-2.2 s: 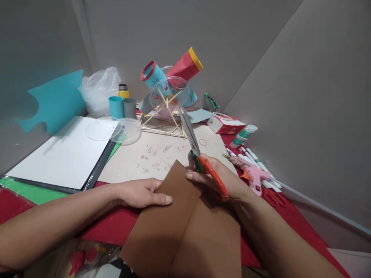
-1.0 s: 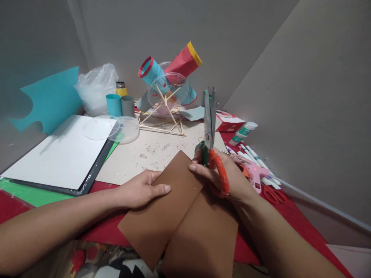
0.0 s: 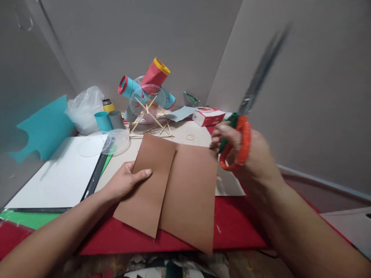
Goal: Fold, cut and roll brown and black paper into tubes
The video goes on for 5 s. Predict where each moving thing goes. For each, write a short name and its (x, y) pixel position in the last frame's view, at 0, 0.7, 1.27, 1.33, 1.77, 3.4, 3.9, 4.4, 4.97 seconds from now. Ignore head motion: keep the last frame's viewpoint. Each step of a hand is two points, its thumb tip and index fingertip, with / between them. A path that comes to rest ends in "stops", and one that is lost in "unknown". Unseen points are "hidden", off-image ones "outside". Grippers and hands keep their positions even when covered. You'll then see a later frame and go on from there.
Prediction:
scissors with orange and green handles: (242, 114) (192, 215) (182, 217) (182, 217) (184, 223) hidden hidden (177, 212) (176, 211)
narrow stacked brown paper: (147, 185) (128, 158) (125, 154) (124, 154) (122, 149) (128, 168) (128, 168) (132, 173) (133, 173)
brown paper sheet: (190, 195) (172, 153) (167, 148) (167, 148) (164, 139) (178, 149) (174, 147) (177, 152) (176, 152)
left hand: (154, 171)/(155, 170) (135, 149)/(131, 145) (132, 148)/(128, 144) (132, 148)/(129, 144) (126, 144)/(120, 140) (123, 158)/(126, 155) (122, 157)/(126, 155) (127, 161)/(131, 157) (129, 163)/(133, 159)
right hand: (215, 127)/(217, 131) (194, 220)/(184, 250) (185, 217)/(176, 253) (185, 219)/(177, 257) (187, 227)/(187, 264) unknown

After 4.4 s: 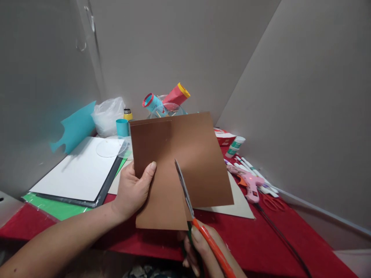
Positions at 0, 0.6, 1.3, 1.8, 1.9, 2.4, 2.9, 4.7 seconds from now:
scissors with orange and green handles: (193, 219) (192, 218) (193, 213) (202, 216) (203, 218) (188, 215) (189, 205) hidden
narrow stacked brown paper: (158, 175) (158, 174) (162, 182) (166, 191) (166, 192) (162, 184) stops
brown paper sheet: (201, 162) (200, 162) (199, 169) (195, 174) (196, 176) (192, 172) (200, 173) (201, 166)
left hand: (156, 163)/(157, 161) (157, 165)/(157, 162) (160, 169)/(162, 167) (164, 176)/(168, 176) (164, 177)/(169, 179) (163, 175)/(166, 176) (163, 172)/(165, 170) (161, 167)/(161, 165)
right hand: (188, 226)/(182, 246) (187, 224)/(184, 246) (193, 215)/(183, 248) (206, 212)/(197, 253) (207, 214)/(201, 256) (194, 208)/(172, 242) (192, 201)/(183, 231) unknown

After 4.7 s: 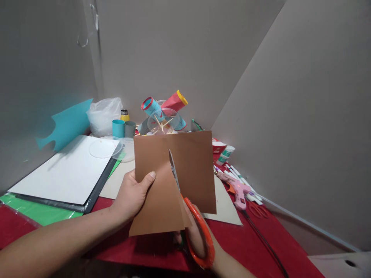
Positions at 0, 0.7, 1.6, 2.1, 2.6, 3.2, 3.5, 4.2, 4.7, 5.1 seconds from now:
scissors with orange and green handles: hidden (182, 196) hidden hidden (189, 182) (179, 183) (183, 192) stops
narrow stacked brown paper: (157, 187) (158, 189) (160, 196) (161, 198) (160, 197) (151, 174) (151, 171) (160, 163) (154, 158) (156, 160)
brown paper sheet: (195, 171) (196, 174) (200, 179) (202, 181) (200, 178) (201, 213) (201, 213) (201, 213) (201, 213) (198, 201)
left hand: (158, 171)/(157, 168) (160, 175)/(159, 176) (164, 181)/(163, 177) (166, 183)/(164, 177) (165, 182)/(164, 178) (152, 166)/(150, 163) (153, 166)/(151, 162) (161, 174)/(159, 168) (156, 169)/(155, 163) (158, 172)/(156, 166)

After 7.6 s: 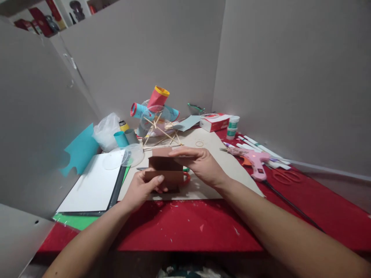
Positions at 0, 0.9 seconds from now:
brown paper sheet: (165, 167) (144, 175)
left hand: (164, 177)/(164, 180) (155, 172)/(160, 172)
right hand: (175, 160)/(170, 157) (177, 167)/(164, 166)

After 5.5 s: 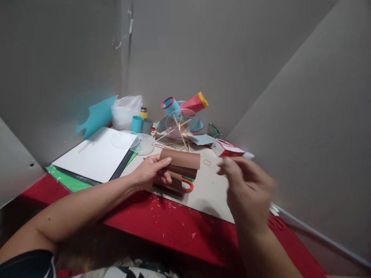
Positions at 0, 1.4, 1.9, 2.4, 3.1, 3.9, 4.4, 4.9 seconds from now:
brown paper sheet: (180, 162) (181, 163) (181, 162) (179, 157) (181, 175) (180, 164) (174, 160) (214, 149)
left hand: (174, 159)/(172, 165) (180, 173)/(178, 180) (177, 167)/(175, 173) (169, 155)/(163, 159) (174, 161)/(167, 164) unknown
right hand: (215, 157)/(210, 166) (189, 173)/(190, 179) (189, 170)/(189, 172) (204, 159)/(195, 165) (197, 171)/(186, 169) (198, 165)/(190, 173) (200, 163)/(194, 177) (213, 158)/(213, 156)

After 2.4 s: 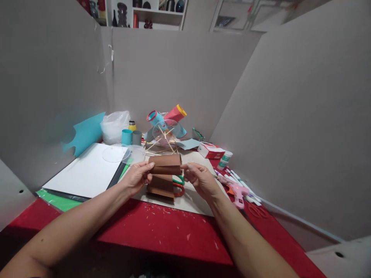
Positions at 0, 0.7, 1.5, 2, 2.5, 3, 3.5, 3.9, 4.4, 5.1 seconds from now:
narrow stacked brown paper: (161, 186) (161, 186) (161, 186) (161, 186) (161, 186) (161, 186) (168, 163) (168, 175) (173, 195) (171, 180)
brown paper sheet: (166, 164) (170, 181) (166, 171) (162, 168) (197, 154) (161, 202) (165, 205) (172, 191) (171, 189) (168, 176)
right hand: (187, 164)/(181, 170) (182, 175)/(173, 175) (181, 170)/(177, 178) (182, 168)/(181, 181) (198, 161)/(197, 160) (178, 170)/(180, 177) (177, 169)/(179, 173) (189, 161)/(189, 163) (185, 163)/(185, 163) (177, 171)/(172, 172)

